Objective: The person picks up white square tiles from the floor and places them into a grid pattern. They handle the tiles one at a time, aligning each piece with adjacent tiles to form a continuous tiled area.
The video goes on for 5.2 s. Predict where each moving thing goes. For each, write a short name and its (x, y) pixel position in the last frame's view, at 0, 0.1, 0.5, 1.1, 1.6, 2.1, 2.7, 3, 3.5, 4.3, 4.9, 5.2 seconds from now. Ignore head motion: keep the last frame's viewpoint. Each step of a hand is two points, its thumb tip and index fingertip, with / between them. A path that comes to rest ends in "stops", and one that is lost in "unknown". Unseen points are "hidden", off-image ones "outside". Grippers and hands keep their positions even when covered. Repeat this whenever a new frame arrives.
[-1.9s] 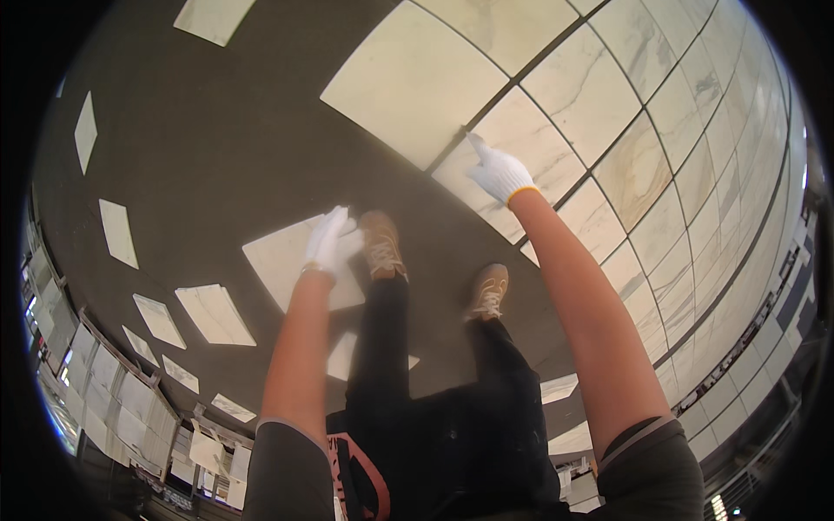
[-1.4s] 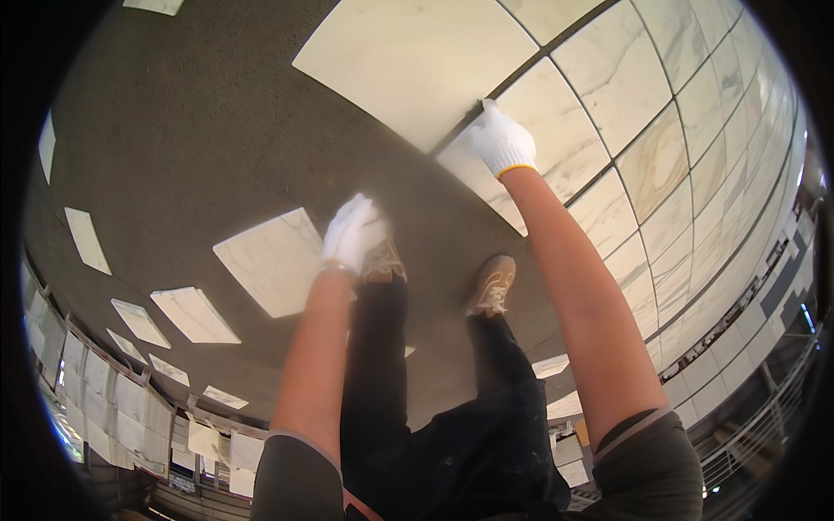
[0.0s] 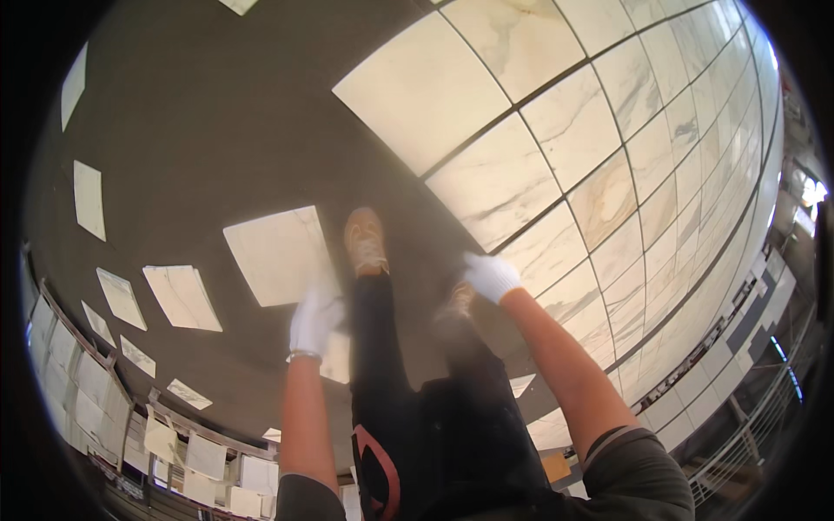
left hand: (313, 289)/(321, 287) (307, 309)/(316, 308) (314, 445)/(318, 434) (397, 477)/(390, 464) (427, 474)/(419, 465) (440, 481)/(441, 481) (406, 489)/(409, 488) (401, 491)/(404, 490) (407, 495)/(408, 494) (421, 480)/(426, 482) (386, 515)/(397, 519) (358, 490)/(363, 496)
right hand: (468, 266)/(467, 253) (479, 285)/(478, 272) (558, 371)/(558, 371) (612, 384)/(613, 381) (646, 384)/(654, 386) (562, 419)/(569, 419) (579, 399)/(584, 399) (578, 398)/(581, 397) (580, 416)/(581, 418) (583, 430)/(588, 431) (508, 414)/(511, 401) (408, 417)/(403, 388)

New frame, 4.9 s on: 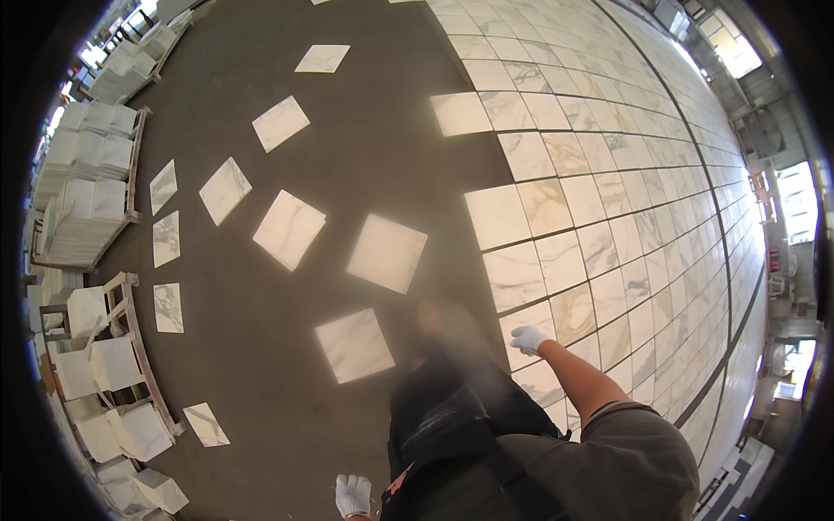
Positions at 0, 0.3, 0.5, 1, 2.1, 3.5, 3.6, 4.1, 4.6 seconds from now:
white square marble tile with grey veins: (354, 345) (354, 345) (354, 345) (354, 345) (360, 385) (431, 223) (442, 200) (466, 132) (446, 135)
left hand: (336, 475)/(346, 485) (326, 431)/(329, 437) (338, 407)/(341, 412) (375, 385)/(383, 385) (342, 416)/(349, 412) (371, 209)/(374, 219) (386, 182)/(388, 193) (420, 114)/(412, 123) (418, 107)/(405, 113)
right hand: (511, 345)/(512, 341) (456, 313)/(457, 303) (413, 322)/(414, 316) (363, 317)/(358, 304) (392, 368)/(396, 367) (482, 251)/(474, 265) (494, 225)/(487, 242) (505, 155)/(496, 171) (466, 155)/(459, 163)

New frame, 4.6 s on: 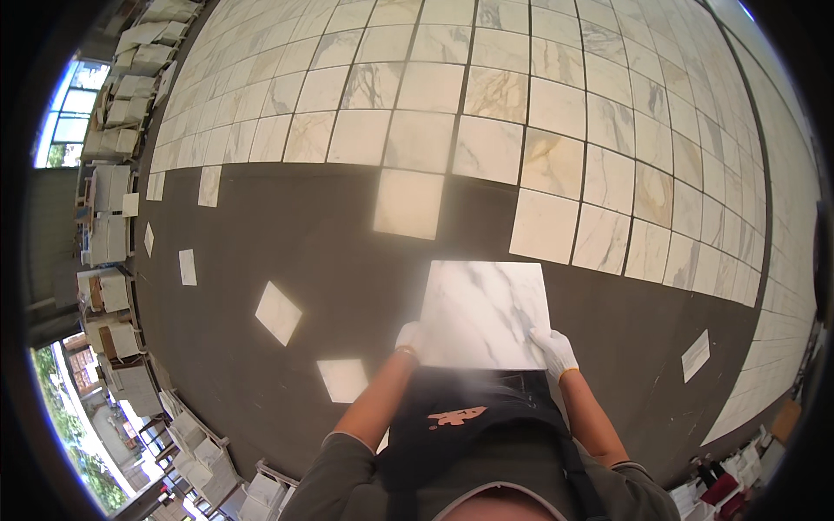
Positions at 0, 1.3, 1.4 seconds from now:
white square marble tile with grey veins: (485, 314) (478, 220) (477, 220)
left hand: (434, 324)/(431, 332) (447, 218)/(446, 227) (446, 219)/(445, 227)
right hand: (536, 331)/(533, 330) (513, 232)/(511, 237) (512, 232)/(510, 238)

